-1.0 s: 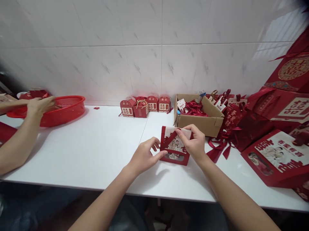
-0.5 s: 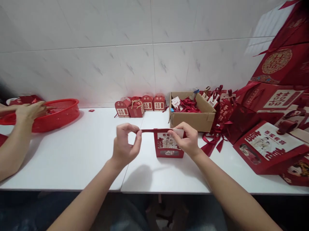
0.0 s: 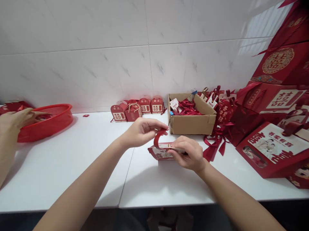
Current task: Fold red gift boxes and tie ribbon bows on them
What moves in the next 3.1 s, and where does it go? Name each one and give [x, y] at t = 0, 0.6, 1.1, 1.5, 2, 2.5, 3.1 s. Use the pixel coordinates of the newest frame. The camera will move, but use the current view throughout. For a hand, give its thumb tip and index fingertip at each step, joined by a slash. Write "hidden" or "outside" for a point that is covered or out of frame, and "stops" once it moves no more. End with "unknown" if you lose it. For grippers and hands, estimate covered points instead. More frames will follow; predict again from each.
red and white gift box with window and strap handle: [163, 151] [166, 143] [164, 146] [164, 148] [161, 146] [163, 145] [162, 140]
left hand: [162, 131]/[170, 129] [167, 136]/[172, 137] [162, 141]/[170, 142] [162, 139]/[170, 142] [161, 148]/[163, 145] [159, 147]/[163, 147] [156, 142]/[161, 141]
right hand: [169, 151]/[171, 149] [170, 146]/[172, 144] [169, 148]/[170, 146] [169, 149]/[170, 146] [167, 150]/[168, 148] [166, 148]/[166, 140] [166, 143]/[164, 141]

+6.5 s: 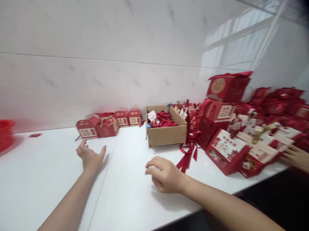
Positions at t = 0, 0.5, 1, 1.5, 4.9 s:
red gift box with gold rope handles: [107, 126] [107, 126] [108, 128] [108, 127] [153, 159]
left hand: [108, 146]/[87, 138] [114, 139]/[96, 129] [118, 133]/[104, 126] [116, 133]/[102, 126] [103, 124]/[91, 122]
right hand: [156, 173]/[147, 176] [127, 185]/[120, 184] [125, 183]/[118, 174] [125, 183]/[118, 175] unknown

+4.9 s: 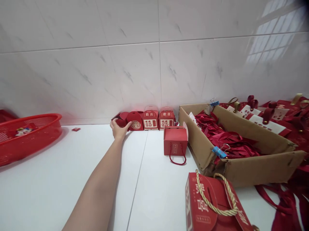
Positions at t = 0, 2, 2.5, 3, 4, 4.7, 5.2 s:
small red box with round gold emblem: [134, 121] [153, 122] stops
small red box with round gold emblem: [122, 116] [132, 123] [127, 157] [150, 149] [150, 139] [152, 145] [152, 145]
left hand: [130, 123]/[118, 119] [135, 127]/[120, 121] [130, 165]/[115, 156] [149, 159]/[136, 141] [173, 143]/[180, 134] [160, 182]/[158, 174] [157, 183]/[157, 176]

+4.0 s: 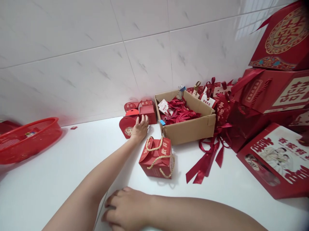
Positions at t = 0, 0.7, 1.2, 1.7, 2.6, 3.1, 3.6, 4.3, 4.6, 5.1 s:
red gift box with gold rope handles: [157, 158] [157, 158] [157, 158] [157, 158] [157, 158] [157, 158] [157, 158] [157, 158] [156, 160] [157, 164]
long red satin ribbon: hidden hidden hidden hidden hidden hidden [138, 95] [88, 167] hidden [221, 158]
left hand: [147, 127]/[152, 120] [134, 152]/[135, 148] [132, 153]/[134, 150] [134, 151]/[133, 147] [132, 153]/[135, 150] [133, 152]/[135, 150] [125, 150]/[127, 147] [129, 157]/[135, 156] [144, 153]/[150, 151] [139, 147]/[139, 150]
right hand: [108, 230]/[102, 219] [121, 203]/[123, 198] [129, 188]/[130, 180] [126, 191]/[125, 182] [150, 120]/[144, 114] [178, 102]/[181, 100] [143, 82]/[144, 74] [89, 193]/[81, 198] unknown

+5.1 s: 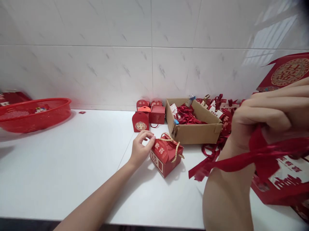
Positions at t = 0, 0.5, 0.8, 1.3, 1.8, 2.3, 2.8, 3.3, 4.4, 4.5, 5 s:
red gift box with gold rope handles: [166, 156] [166, 156] [165, 157] [169, 152] [150, 152] [150, 152] [150, 152] [150, 152] [139, 158] stops
long red satin ribbon: [240, 137] [257, 161] [242, 158] [249, 143] [158, 189] [165, 129] [194, 139] [208, 154] [167, 173] stops
left hand: [154, 137]/[154, 140] [155, 138]/[154, 140] [146, 135]/[142, 131] [171, 160]/[176, 151] [150, 165]/[169, 163] [150, 155]/[146, 162] [171, 172]/[166, 193] [149, 138]/[155, 133] [144, 149]/[150, 140] stops

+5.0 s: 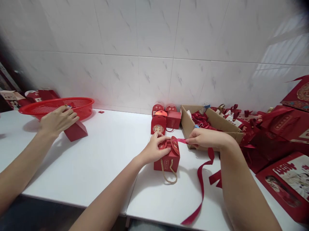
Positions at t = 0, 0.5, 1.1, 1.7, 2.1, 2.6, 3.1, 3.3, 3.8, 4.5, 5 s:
red gift box with gold rope handles: [167, 156] [167, 157] [169, 157] [169, 157] [170, 157] [175, 156] stops
long red satin ribbon: [200, 172] [200, 172] [199, 169] [198, 170] [207, 127] [192, 153] [191, 157] [192, 158] [192, 158] [180, 146] [165, 130]
left hand: [170, 149]/[173, 140] [172, 146]/[175, 141] [166, 134]/[169, 137] [160, 132]/[163, 134] [171, 150]/[162, 145] [159, 141]/[159, 135] [159, 141]/[159, 136] [159, 141]/[158, 135] [159, 142]/[160, 135] [156, 129]/[155, 133] [140, 84]/[140, 88]
right hand: [185, 145]/[199, 146] [182, 143]/[196, 146] [172, 126]/[170, 129] [168, 129]/[165, 123] [266, 93]/[264, 97] [169, 136]/[172, 132] [167, 136]/[170, 134] [169, 138]/[171, 135] [170, 140]/[171, 136] [174, 133]/[175, 132] [187, 146]/[189, 143]

